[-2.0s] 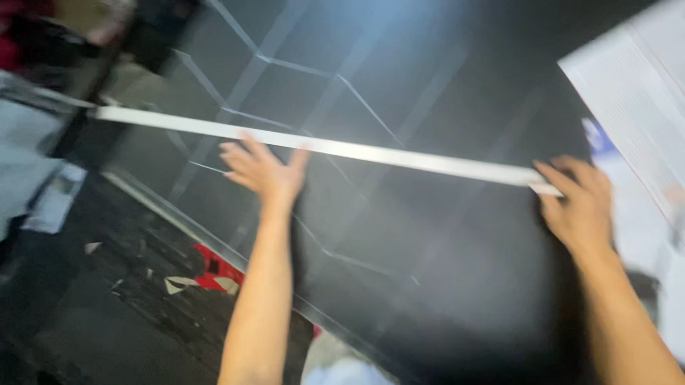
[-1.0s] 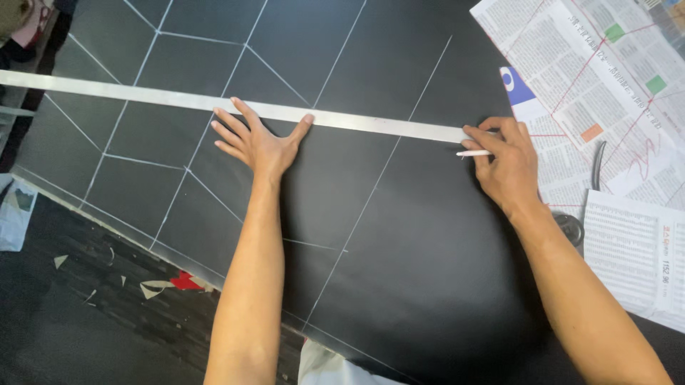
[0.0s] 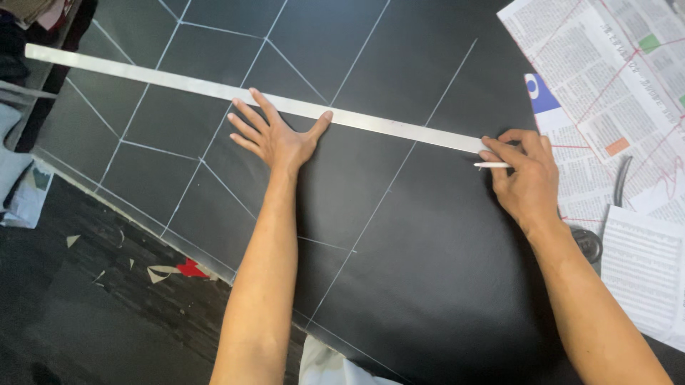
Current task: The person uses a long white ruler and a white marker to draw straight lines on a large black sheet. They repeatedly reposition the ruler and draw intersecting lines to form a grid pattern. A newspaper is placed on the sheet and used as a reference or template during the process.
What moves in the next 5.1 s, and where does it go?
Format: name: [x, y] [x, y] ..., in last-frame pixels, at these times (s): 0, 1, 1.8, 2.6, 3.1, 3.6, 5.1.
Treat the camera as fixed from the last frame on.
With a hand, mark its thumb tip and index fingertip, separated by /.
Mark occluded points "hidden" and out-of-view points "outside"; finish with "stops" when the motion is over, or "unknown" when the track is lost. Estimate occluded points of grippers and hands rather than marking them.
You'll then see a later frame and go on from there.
long white ruler: [287, 106] [288, 102] [287, 101] [284, 99] [286, 104] [274, 107] [274, 153]
white marker: [496, 165] [495, 171] [494, 173] [492, 174] [461, 116] [436, 127] [490, 211]
left hand: [332, 119]/[249, 93] [335, 118]/[250, 89] [335, 119]/[250, 89] [330, 121]/[252, 89] [327, 121]/[243, 91] [331, 124]/[246, 98] [332, 171]/[255, 146]
right hand: [483, 155]/[483, 141] [486, 157]/[487, 142] [484, 160]/[485, 145] [487, 159]/[490, 143] [471, 123]/[460, 106] [439, 124]/[433, 122] [484, 202]/[482, 182]

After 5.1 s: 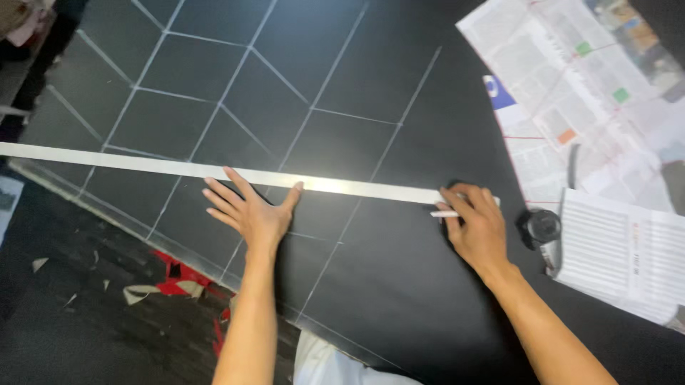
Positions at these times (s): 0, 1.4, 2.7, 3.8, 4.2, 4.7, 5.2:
long white ruler: [241, 174] [248, 172] [281, 173] [228, 172] [218, 172] [229, 181] [301, 203]
white marker: [449, 214] [452, 226] [461, 190] [390, 181] [288, 160] [397, 198] [454, 242]
left hand: [300, 185]/[221, 166] [303, 187]/[225, 163] [301, 185]/[225, 163] [298, 190]/[215, 167] [297, 193]/[211, 168] [296, 194]/[219, 174] [279, 224]/[240, 197]
right hand: [443, 205]/[440, 188] [443, 221]/[440, 204] [463, 209]/[457, 178] [378, 182]/[370, 182] [281, 164]/[281, 166] [381, 217]/[382, 193] [437, 256]/[439, 251]

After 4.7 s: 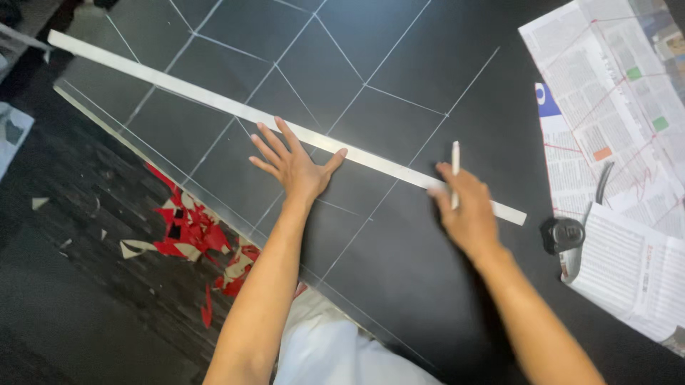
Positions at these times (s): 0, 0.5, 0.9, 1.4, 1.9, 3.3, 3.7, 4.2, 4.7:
long white ruler: [287, 128] [361, 159] [539, 160] [586, 194] stops
white marker: [455, 174] [495, 228] [568, 300] [601, 310] [366, 204] [383, 210] [464, 273] [466, 279] [462, 281]
left hand: [345, 155]/[274, 120] [325, 181]/[292, 148] [297, 160]/[261, 127] [287, 165]/[270, 124] [299, 173]/[303, 143] [304, 176]/[311, 147] [312, 185]/[305, 137] [319, 193]/[293, 131] [320, 198]/[293, 136]
right hand: [434, 190]/[440, 167] [475, 238]/[477, 234] [542, 294]/[548, 290] [582, 300]/[579, 294] [360, 198]/[355, 192] [377, 202]/[383, 192] [455, 262]/[460, 253] [457, 266]/[460, 254] [453, 273]/[454, 262]

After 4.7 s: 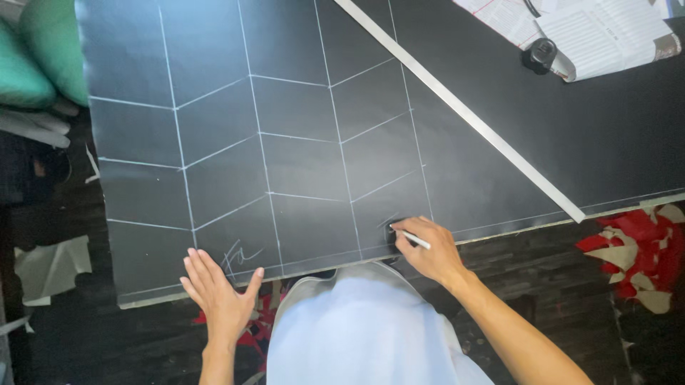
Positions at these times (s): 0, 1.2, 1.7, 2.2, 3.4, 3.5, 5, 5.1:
long white ruler: [433, 83] [433, 60] [512, 58] [629, 32] outside outside hidden hidden
white marker: [411, 236] [510, 154] [544, 130] outside outside outside [416, 110] [416, 111]
newspaper template with blue band: [508, 21] [508, 21] [508, 21] [576, 38] [396, 84] [374, 91] [307, 149] [306, 149]
folded newspaper sheet with printed tables: [605, 37] [605, 37] [605, 37] [651, 84] [624, 121] stops
black tape measure with strap: [541, 55] [541, 55] [541, 55] [567, 76] [560, 119] stops
left hand: [261, 272]/[198, 251] [450, 141]/[411, 118] [463, 111]/[437, 88] [580, 92]/[570, 48] [421, 139]/[406, 105] [401, 151]/[383, 118] [347, 183]/[323, 129] [346, 183]/[322, 129]
right hand: [399, 237]/[394, 227] [490, 164]/[494, 137] [522, 143]/[524, 120] outside [656, 228]/[665, 220] [655, 225]/[667, 215] [376, 136]/[395, 95] [375, 136]/[394, 95]

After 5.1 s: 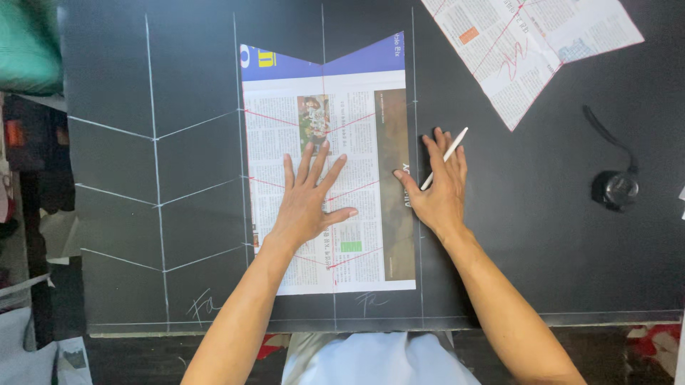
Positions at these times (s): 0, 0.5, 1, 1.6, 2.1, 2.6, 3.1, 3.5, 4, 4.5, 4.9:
white marker: [445, 158] [444, 162] [446, 162] [446, 162] [445, 164] [442, 166] [444, 164] [446, 163] [447, 172] [444, 248] [446, 246]
newspaper template with blue band: [326, 171] [331, 173] [328, 172] [328, 171] [333, 174] [335, 175] [333, 169] [333, 168] [332, 165] [335, 160] [337, 159]
left hand: [357, 216]/[344, 157] [343, 158]/[329, 122] [344, 160]/[327, 116] [346, 163]/[330, 116] [346, 164]/[329, 121] [345, 165]/[328, 119] [347, 165]/[330, 117] [348, 165]/[330, 117] [349, 165]/[331, 114] stops
right hand: [397, 175]/[426, 137] [395, 178]/[424, 142] [395, 179]/[425, 142] [396, 180]/[425, 143] [396, 183]/[424, 145] [394, 183]/[423, 146] [395, 181]/[424, 144] [395, 181]/[425, 143] [396, 206]/[427, 149] [389, 276]/[432, 220] [392, 273]/[432, 218]

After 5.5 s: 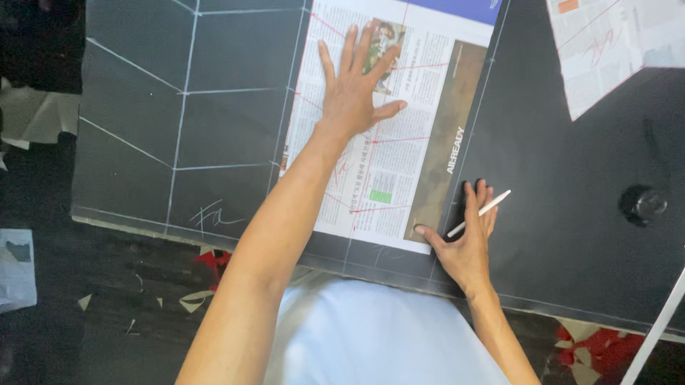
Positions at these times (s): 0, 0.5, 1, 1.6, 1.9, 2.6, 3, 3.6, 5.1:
white marker: [479, 213] [477, 208] [479, 209] [481, 208] [481, 207] [393, 73] [395, 80] stops
newspaper template with blue band: [380, 115] [373, 113] [377, 114] [376, 115] [377, 118] [369, 115] [361, 115] [364, 121] [366, 119]
left hand: [401, 108]/[397, 47] [396, 111]/[385, 49] [400, 97]/[381, 46] [399, 100]/[387, 53] [400, 100]/[389, 54] [376, 130]/[347, 90] [343, 235]/[314, 202] [334, 230]/[314, 202] [358, 230]/[313, 199]
right hand: [416, 232]/[467, 184] [416, 231]/[466, 180] [418, 229]/[467, 180] [420, 229]/[467, 180] [425, 222]/[466, 176] [370, 103]/[371, 72] [367, 112]/[373, 73] stops

